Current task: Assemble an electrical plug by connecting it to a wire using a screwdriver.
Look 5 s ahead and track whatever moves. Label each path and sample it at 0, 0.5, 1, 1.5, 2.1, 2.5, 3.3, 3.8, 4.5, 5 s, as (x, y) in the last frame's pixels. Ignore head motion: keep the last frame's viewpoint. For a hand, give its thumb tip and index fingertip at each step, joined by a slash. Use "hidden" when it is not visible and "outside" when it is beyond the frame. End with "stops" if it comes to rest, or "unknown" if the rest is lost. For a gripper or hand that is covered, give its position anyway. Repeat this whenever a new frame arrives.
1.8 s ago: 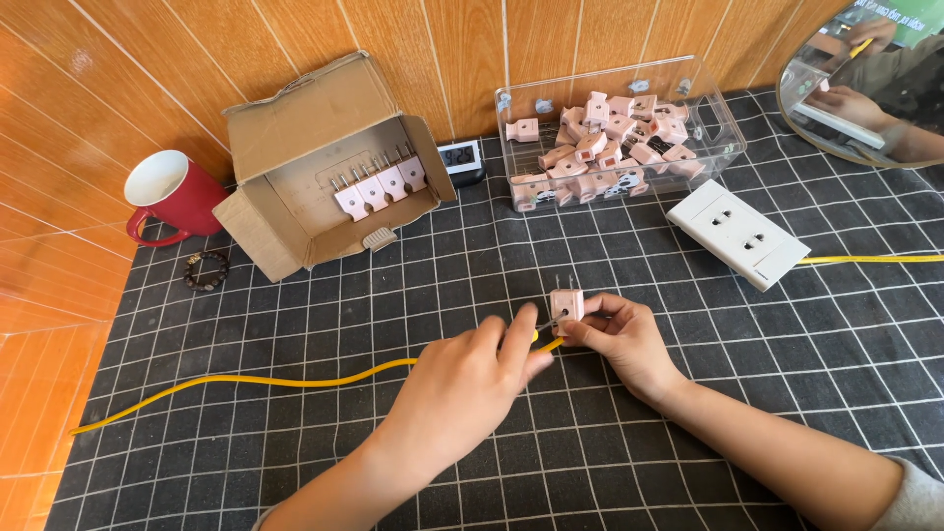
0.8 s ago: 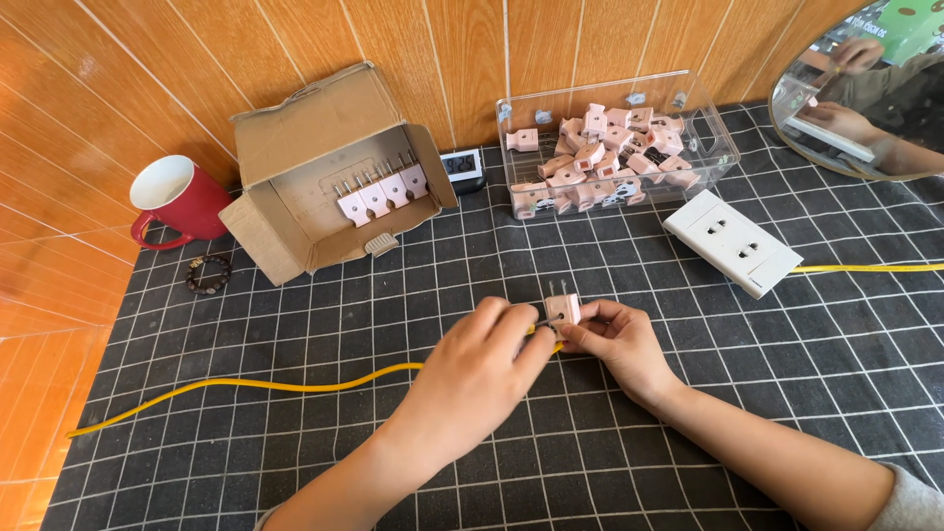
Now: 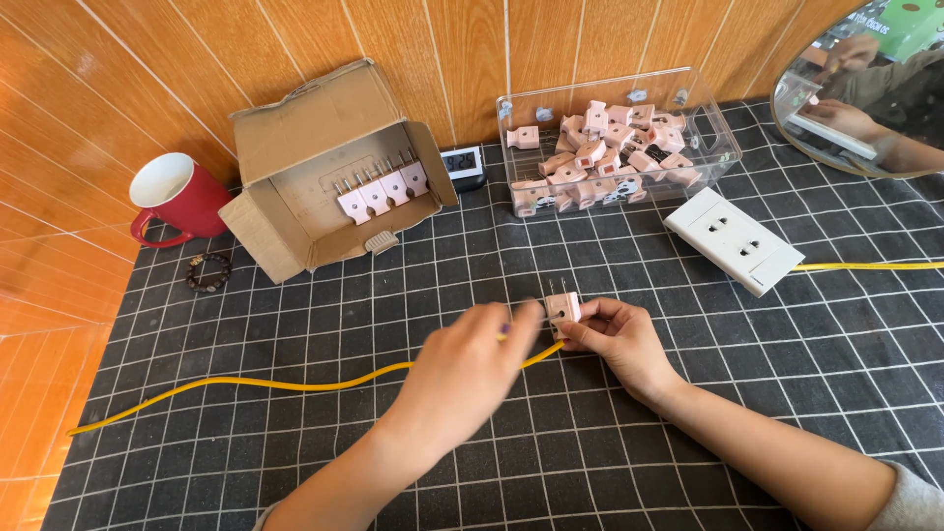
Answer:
pink plug with yellow wire: (562, 310) (564, 308) (562, 311) (563, 309) (562, 306) (561, 311) (565, 302) (578, 293) (570, 349) (555, 322)
yellow-handled screwdriver: (506, 335) (518, 331) (524, 323) (518, 319) (533, 334) (511, 326) (464, 278) (460, 296) stops
left hand: (498, 349)/(527, 309) (520, 348)/(547, 306) (523, 324)/(514, 283) (528, 326)/(511, 296) (525, 335)/(534, 327) (508, 335)/(506, 330) (455, 290)/(458, 272) (578, 395)/(585, 377) (571, 364)/(570, 334) (550, 338)/(550, 316)
right hand: (565, 328)/(568, 322) (567, 327)/(568, 319) (562, 326)/(563, 323) (562, 323)/(564, 318) (560, 320)/(563, 317) (558, 325)/(562, 319) (562, 315)/(563, 310) (590, 290)/(565, 273) (575, 326)/(561, 337) (680, 270)/(747, 235)

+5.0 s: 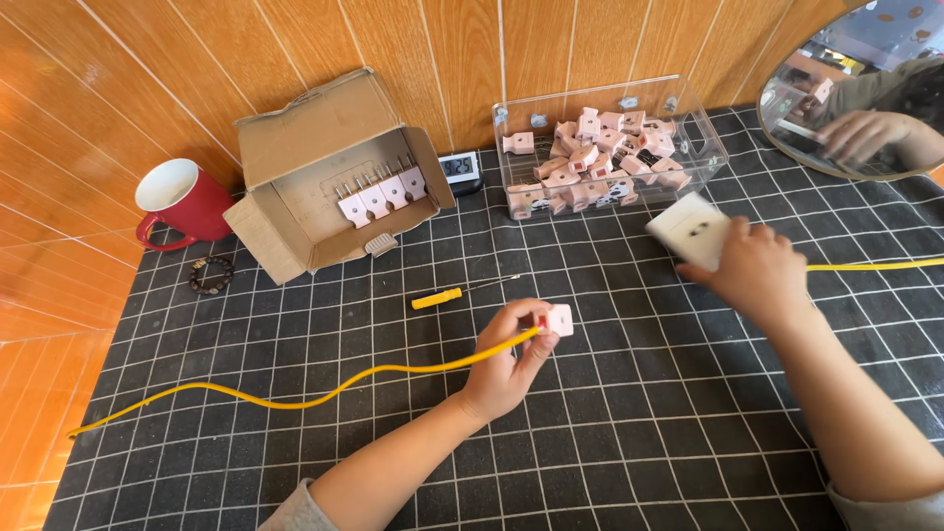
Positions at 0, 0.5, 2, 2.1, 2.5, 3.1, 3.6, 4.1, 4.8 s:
white power socket with yellow cord: (711, 243) (571, 329) (590, 329) stops
left hand: (550, 335)/(549, 315) (547, 325)/(537, 309) (561, 369)/(553, 295) (562, 369)/(554, 308) (563, 368)/(553, 295) (564, 368)/(560, 308) stops
right hand: (677, 271)/(741, 237) (578, 369)/(567, 299) (584, 374)/(576, 299) (584, 379)/(575, 302) (584, 379)/(579, 295) (584, 379)/(573, 307) (584, 379)/(573, 307) (585, 380)/(574, 306) (587, 380)/(581, 299)

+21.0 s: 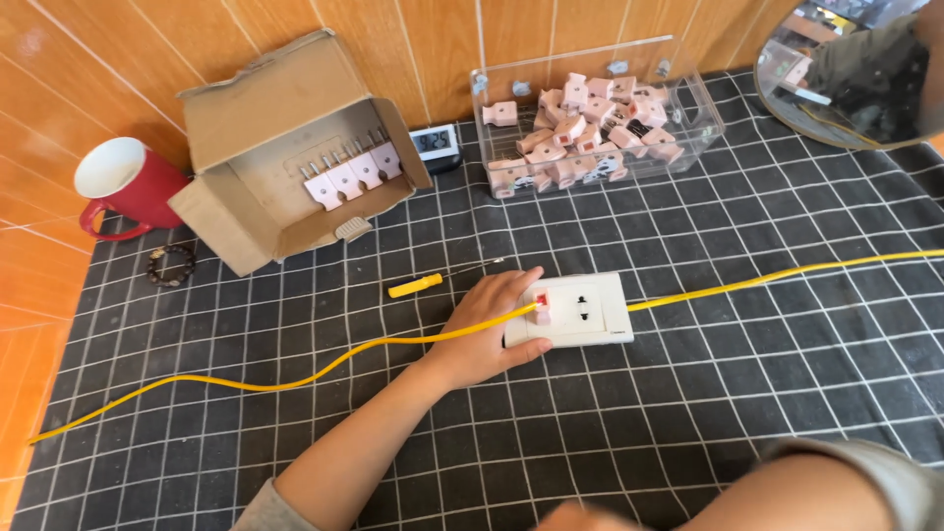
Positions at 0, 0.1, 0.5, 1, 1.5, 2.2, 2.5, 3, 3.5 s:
left hand: (546, 348)/(540, 275) (545, 345)/(541, 275) (543, 340)/(539, 265) (543, 340)/(542, 273) (547, 342)/(547, 275) (547, 341)/(545, 271) (550, 339)/(548, 272) (547, 340)/(546, 275) (540, 293)/(540, 284)

